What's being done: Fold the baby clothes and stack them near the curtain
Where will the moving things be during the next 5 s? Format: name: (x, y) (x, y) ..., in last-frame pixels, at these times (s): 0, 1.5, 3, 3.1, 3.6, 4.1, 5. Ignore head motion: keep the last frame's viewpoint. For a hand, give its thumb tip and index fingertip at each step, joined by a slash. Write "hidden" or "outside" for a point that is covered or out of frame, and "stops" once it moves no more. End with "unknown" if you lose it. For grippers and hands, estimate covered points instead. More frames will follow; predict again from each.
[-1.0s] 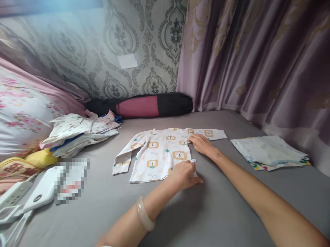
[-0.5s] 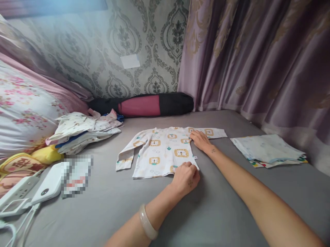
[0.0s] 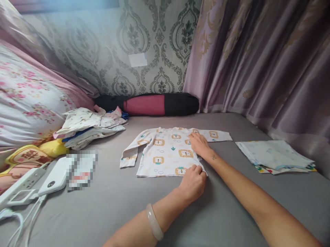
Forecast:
left hand: (204, 178)/(203, 180) (189, 162)/(180, 149) unknown
right hand: (192, 141)/(188, 139) (177, 127)/(176, 127) (153, 140)/(153, 137) (153, 140)/(153, 136) (152, 141)/(153, 136) (152, 141)/(153, 136) (149, 142)/(151, 136)

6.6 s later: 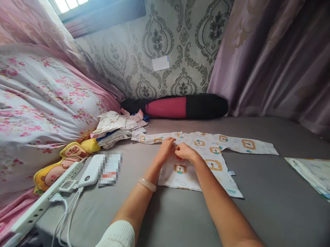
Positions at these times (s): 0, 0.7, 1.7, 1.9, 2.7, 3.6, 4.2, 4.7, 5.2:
left hand: (172, 146)/(177, 141) (184, 140)/(181, 136) (186, 143)/(185, 141) (186, 143)/(185, 140) (186, 143)/(185, 139) (200, 144)/(203, 141) (221, 148)/(219, 141) (225, 150)/(219, 140) (201, 143)/(198, 138)
right hand: (176, 155)/(175, 158) (190, 145)/(193, 139) (218, 142)/(213, 140) (227, 140)/(222, 139) (255, 149)/(259, 148) (255, 144)/(263, 139) (256, 132)/(260, 130) (239, 127)/(241, 124) (224, 130)/(226, 128)

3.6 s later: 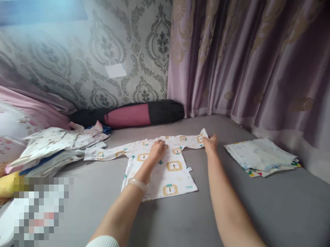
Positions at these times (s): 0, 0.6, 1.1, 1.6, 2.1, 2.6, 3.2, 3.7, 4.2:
left hand: (163, 147)/(166, 143) (181, 147)/(180, 141) (184, 148)/(180, 140) (163, 147)/(162, 141) (147, 149)/(146, 145) (147, 149)/(147, 145) (140, 148)/(143, 142) (140, 151)/(142, 145) (141, 152)/(144, 146)
right hand: (204, 138)/(209, 133) (202, 128)/(204, 126) (190, 127)/(191, 123) (180, 131)/(181, 128) (161, 144)/(164, 136) (162, 143)/(160, 141) (180, 136)/(177, 135) (163, 152)/(165, 145) (165, 144)/(167, 143)

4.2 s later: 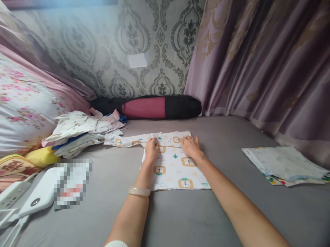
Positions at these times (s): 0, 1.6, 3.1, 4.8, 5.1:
left hand: (156, 144)/(159, 139) (158, 144)/(161, 145) (119, 139)/(114, 138) (111, 138)/(114, 136) unknown
right hand: (180, 140)/(181, 138) (167, 140)/(170, 134) (150, 143)/(153, 137) (133, 147)/(127, 147) (147, 138)/(146, 139)

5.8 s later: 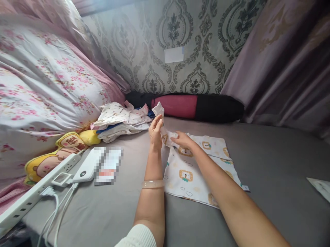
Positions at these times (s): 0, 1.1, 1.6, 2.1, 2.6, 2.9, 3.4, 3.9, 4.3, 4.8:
left hand: (162, 119)/(162, 114) (209, 155)/(208, 145) (178, 136)/(178, 136) (175, 144)/(174, 142) (178, 141)/(183, 136) (192, 146)/(193, 140) (188, 142)/(184, 136) (189, 143)/(183, 135) (189, 143)/(187, 136) (193, 142)/(193, 137)
right hand: (171, 139)/(174, 133) (219, 138)/(212, 135) (212, 141)/(211, 140) (219, 146)/(217, 143) (220, 149)/(216, 145) (197, 148)/(196, 141) (201, 148)/(203, 142) (208, 146)/(210, 143) (211, 145)/(211, 145) (212, 145)/(212, 138)

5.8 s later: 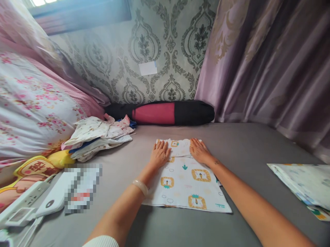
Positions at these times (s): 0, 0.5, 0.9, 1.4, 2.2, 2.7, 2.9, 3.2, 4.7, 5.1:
white lion-print baby shirt: (184, 170) (184, 170) (184, 170) (184, 170) (184, 170) (184, 170) (184, 170) (184, 170) (181, 162) (182, 157)
left hand: (170, 149)/(168, 143) (172, 151)/(171, 143) (172, 151)/(171, 144) (172, 151)/(169, 143) (168, 147)/(164, 141) (163, 144)/(159, 140) (152, 149)/(149, 146) (150, 164)/(146, 159) (149, 168)/(152, 165) (152, 153)/(154, 155)
right hand: (191, 147)/(191, 140) (178, 149)/(176, 141) (177, 150)/(175, 143) (182, 150)/(181, 142) (190, 147)/(190, 140) (197, 145)/(196, 141) (212, 154)/(209, 151) (219, 169)/(216, 171) (216, 167)/(214, 167) (209, 155)/(208, 156)

